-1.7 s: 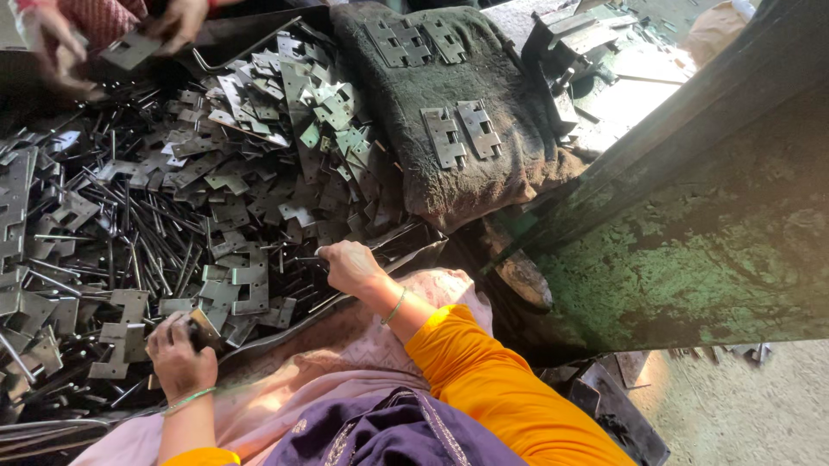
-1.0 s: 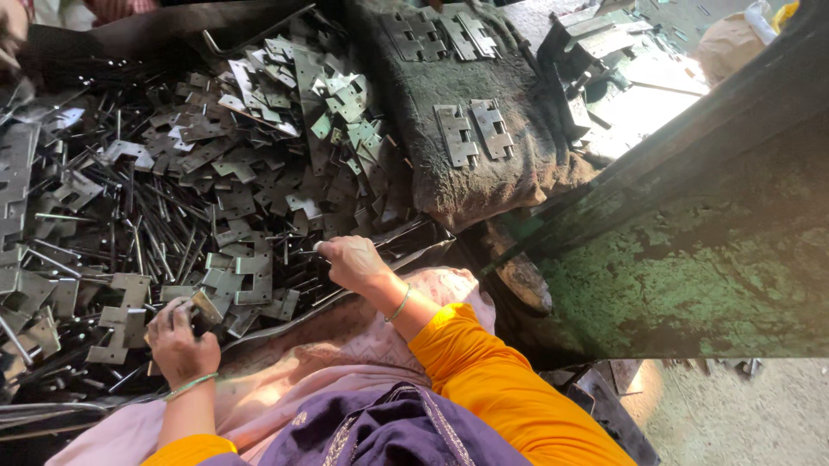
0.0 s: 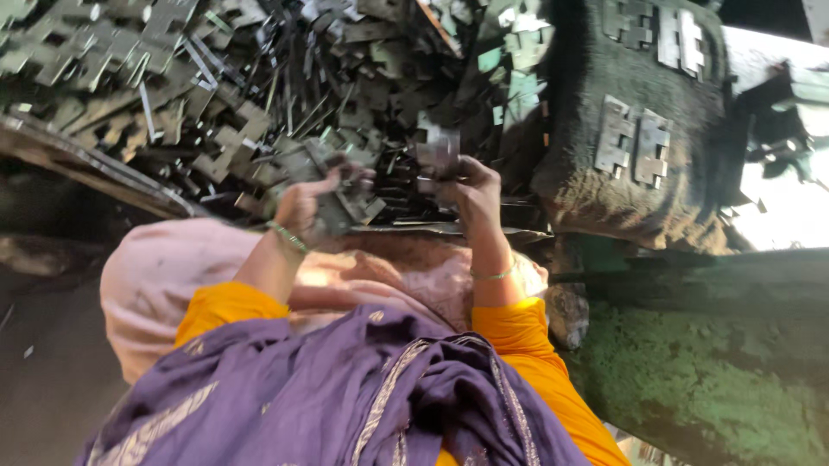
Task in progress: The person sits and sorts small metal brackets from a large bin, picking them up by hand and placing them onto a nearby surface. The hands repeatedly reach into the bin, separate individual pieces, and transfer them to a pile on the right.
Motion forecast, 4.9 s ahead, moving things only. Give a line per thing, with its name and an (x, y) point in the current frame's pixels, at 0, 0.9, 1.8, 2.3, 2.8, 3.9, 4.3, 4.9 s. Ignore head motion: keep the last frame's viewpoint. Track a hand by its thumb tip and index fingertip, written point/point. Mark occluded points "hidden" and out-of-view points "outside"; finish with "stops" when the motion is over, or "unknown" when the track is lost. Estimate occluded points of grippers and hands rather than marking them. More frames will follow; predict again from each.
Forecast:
notched steel hinge: (438, 151) (388, 166) (701, 165) stops
steel hinge leaf: (339, 201) (382, 162) hidden hidden hidden hidden hidden hidden
notched steel hinge: hidden hidden hidden hidden hidden hidden (479, 152) (386, 163)
steel hinge leaf: hidden hidden hidden (346, 147) (316, 119) (356, 106) (312, 77) (368, 156)
left hand: (338, 171)/(347, 158) (377, 172)/(391, 166) (350, 195)/(356, 150) (337, 175)/(339, 158) (273, 104)/(264, 97) (336, 106)/(331, 102) (333, 93)/(339, 91) (341, 138)/(384, 138)
right hand: (439, 185)/(439, 169) (411, 195)/(409, 159) (723, 148)/(740, 136) (439, 141)/(434, 109) (433, 153)/(428, 143) (466, 174)/(456, 154) (484, 170)/(490, 150) (401, 191)/(402, 152)

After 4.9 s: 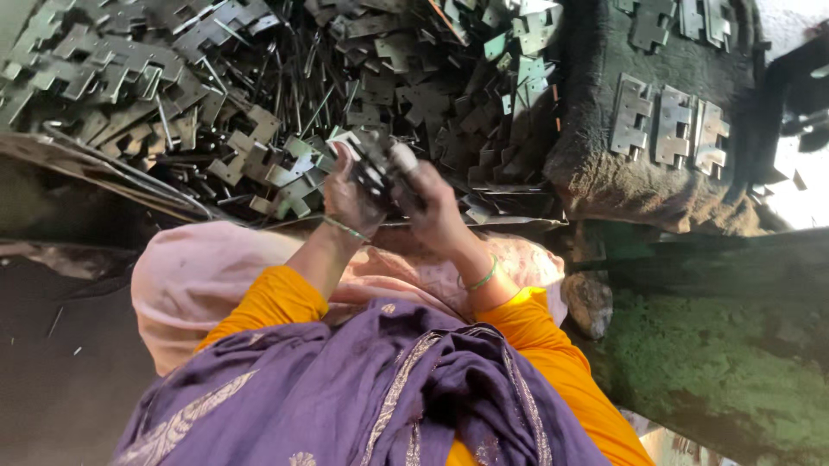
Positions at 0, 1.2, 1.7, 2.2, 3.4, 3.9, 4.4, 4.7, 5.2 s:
notched steel hinge: (380, 168) (585, 93) (639, 94) (647, 107) (651, 117) stops
left hand: (335, 146)/(378, 142) (352, 182)/(353, 164) (353, 180)/(353, 169) (358, 180)/(361, 168) (353, 179)/(354, 167) (354, 178)/(355, 166) (368, 182)/(367, 165) (367, 174)/(365, 162) (358, 179)/(350, 160)
right hand: (398, 195)/(396, 156) (567, 131)/(569, 113) (607, 130)/(640, 94) (614, 136)/(632, 111) (413, 194)/(405, 159) (411, 193)/(404, 158) (418, 200)/(411, 173) (426, 212)/(420, 184) (429, 208)/(429, 183)

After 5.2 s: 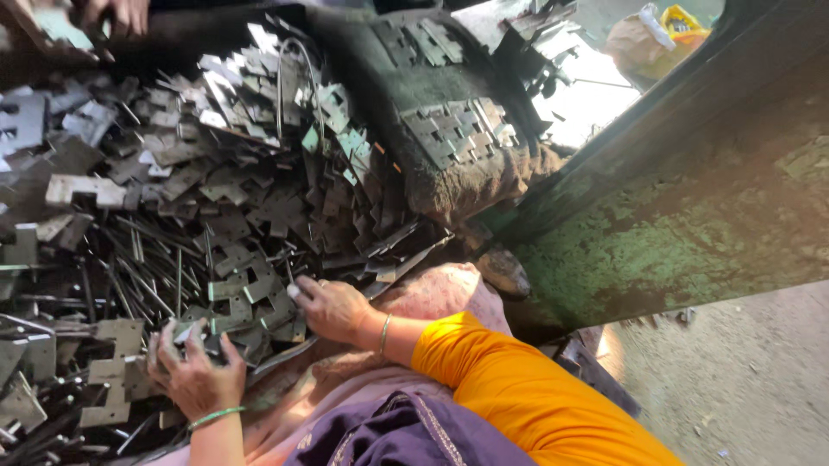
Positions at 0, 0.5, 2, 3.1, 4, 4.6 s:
left hand: (224, 335)/(203, 324) (216, 337)/(196, 326) (172, 357)/(156, 349) (121, 366)/(108, 364) stops
right hand: (309, 312)/(295, 292) (308, 318)/(290, 299) (312, 274)/(298, 266) (312, 271)/(303, 266) (311, 275)/(299, 266) (309, 276)/(295, 269)

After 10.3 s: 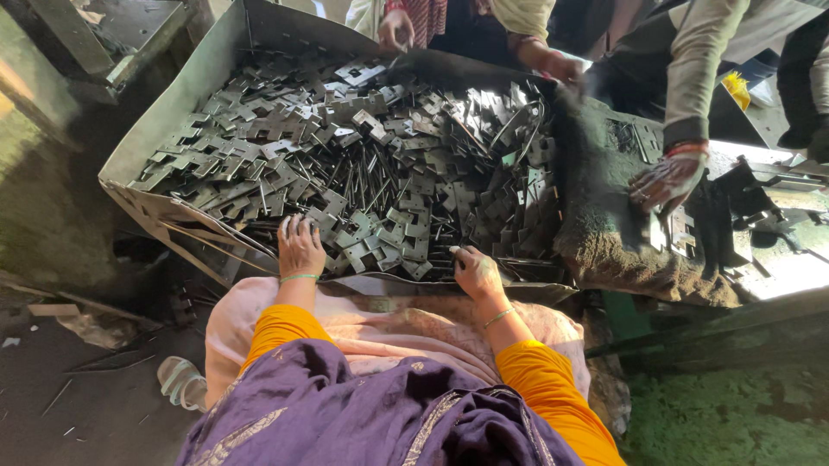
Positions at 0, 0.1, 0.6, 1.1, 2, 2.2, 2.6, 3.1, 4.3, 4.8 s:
notched steel hinge: hidden hidden hidden hidden (492, 250) (504, 236) (530, 246) (544, 262) (654, 216) (623, 229)
steel hinge leaf: hidden hidden (309, 207) (307, 206) (303, 205) (324, 224) (296, 204) (301, 208) hidden hidden
left hand: (316, 229)/(309, 219) (316, 229)/(307, 222) (317, 212)/(302, 201) (358, 244)/(358, 208) (278, 177)/(293, 177) (299, 176)/(311, 178) (332, 230)/(310, 208) (318, 202)/(320, 203) (340, 264)/(310, 246) (348, 236)/(339, 219)
right hand: (458, 260)/(452, 249) (458, 260)/(453, 249) (458, 259)/(453, 251) (498, 247)/(498, 237) (507, 249)/(504, 239) (522, 237)/(528, 227) (545, 239)/(553, 232) (557, 254)/(545, 246) (634, 232)/(654, 219) (513, 261)/(520, 234)

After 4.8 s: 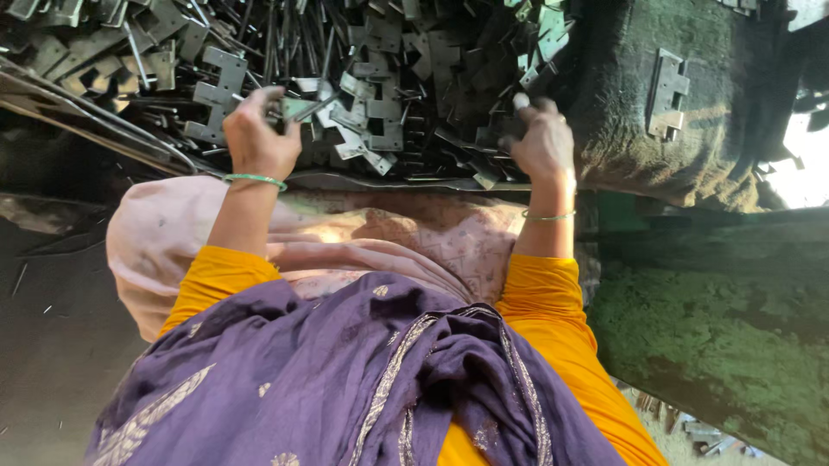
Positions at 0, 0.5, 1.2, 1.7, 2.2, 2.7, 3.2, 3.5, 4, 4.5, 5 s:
steel hinge leaf: (301, 110) (208, 50) (372, 141) (371, 134) (371, 155) hidden hidden hidden hidden hidden hidden
notched steel hinge: hidden (491, 102) (480, 126) (479, 126) (368, 161) (580, 82) (653, 67) (651, 79) (651, 79) (651, 79) hidden
steel hinge leaf: hidden hidden hidden hidden hidden hidden hidden hidden (494, 125) (466, 102) (485, 90)
steel hinge leaf: hidden hidden hidden hidden hidden hidden hidden hidden (152, 95) (236, 85) (109, 87)
left hand: (297, 115)/(280, 91) (128, 41)/(138, 24) (347, 141)/(367, 135) (358, 136)/(364, 128) (350, 126)/(375, 128) (272, 158)/(288, 128) (275, 153)/(297, 105) (268, 133)/(270, 134) (139, 68)/(143, 64) (272, 105)/(237, 100) (150, 65)/(149, 73)
right hand: (511, 139)/(523, 103) (515, 81)/(512, 66) (494, 118)/(489, 101) (496, 113)/(494, 100) (395, 178)/(387, 157) (571, 99)/(585, 68) (612, 77)/(616, 73) (511, 134)/(493, 119) (508, 132)/(496, 117) (509, 72)/(519, 67) (536, 97)/(542, 86)

